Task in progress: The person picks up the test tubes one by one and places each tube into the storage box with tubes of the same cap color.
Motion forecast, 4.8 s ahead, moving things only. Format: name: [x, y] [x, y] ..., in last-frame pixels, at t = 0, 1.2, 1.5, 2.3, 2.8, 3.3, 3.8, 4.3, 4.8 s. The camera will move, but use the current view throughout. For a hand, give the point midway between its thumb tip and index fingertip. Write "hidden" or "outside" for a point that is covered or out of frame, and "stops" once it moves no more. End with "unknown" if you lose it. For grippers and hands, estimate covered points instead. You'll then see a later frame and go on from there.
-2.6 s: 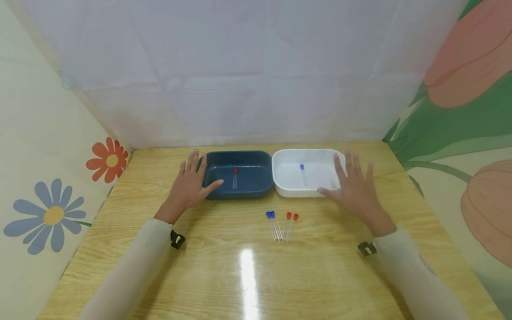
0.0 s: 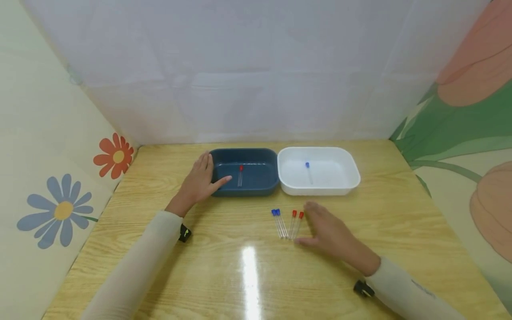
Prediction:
red-capped test tube: [298, 225] [298, 225] [298, 225] [297, 225] [294, 222] [290, 219] [286, 219] [283, 218] [279, 217]
right hand: [293, 223] [289, 226] [289, 225] [289, 225] [284, 225] [281, 220] [277, 218] [273, 217] [269, 216]

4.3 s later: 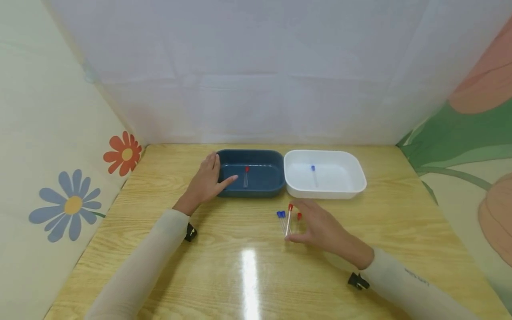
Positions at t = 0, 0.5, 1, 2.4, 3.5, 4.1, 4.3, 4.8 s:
red-capped test tube: [289, 220] [285, 218] [283, 213] [275, 199] [270, 188] [266, 182] [266, 180] [263, 175]
right hand: [279, 218] [276, 217] [273, 210] [266, 199] [260, 189] [257, 183] [256, 180] [254, 175]

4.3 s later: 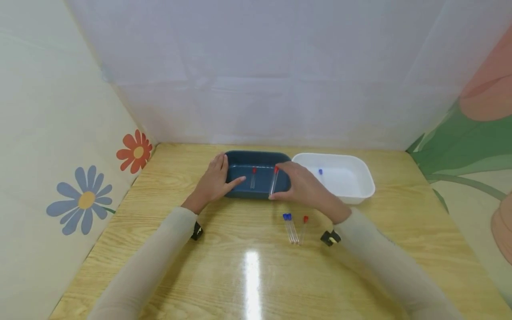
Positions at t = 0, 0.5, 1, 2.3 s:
red-capped test tube: [274, 182] [271, 176] [272, 172] [266, 173]
right hand: [264, 182] [262, 177] [262, 172] [256, 174]

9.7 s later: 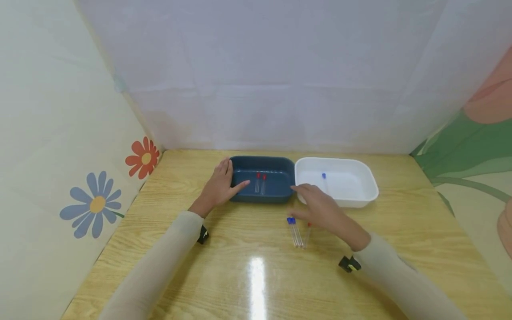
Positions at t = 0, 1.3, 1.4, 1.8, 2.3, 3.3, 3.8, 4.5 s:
right hand: [281, 200] [296, 220] [296, 222] [299, 231] [300, 232] [297, 237] [298, 235] [300, 232]

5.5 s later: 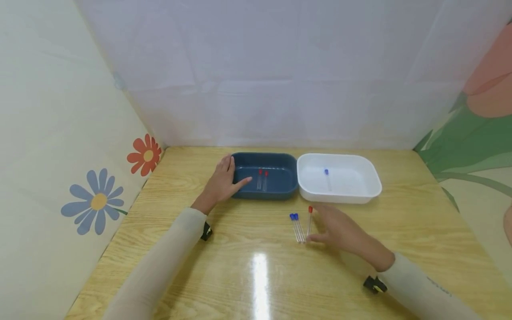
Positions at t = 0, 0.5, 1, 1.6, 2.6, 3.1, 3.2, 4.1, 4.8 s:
red-capped test tube: [310, 222] [306, 217] [304, 211] [301, 202] [297, 191] [294, 187] [293, 186] [287, 180] [284, 174]
right hand: [299, 219] [296, 216] [294, 210] [292, 202] [289, 191] [286, 186] [284, 186] [278, 179] [274, 174]

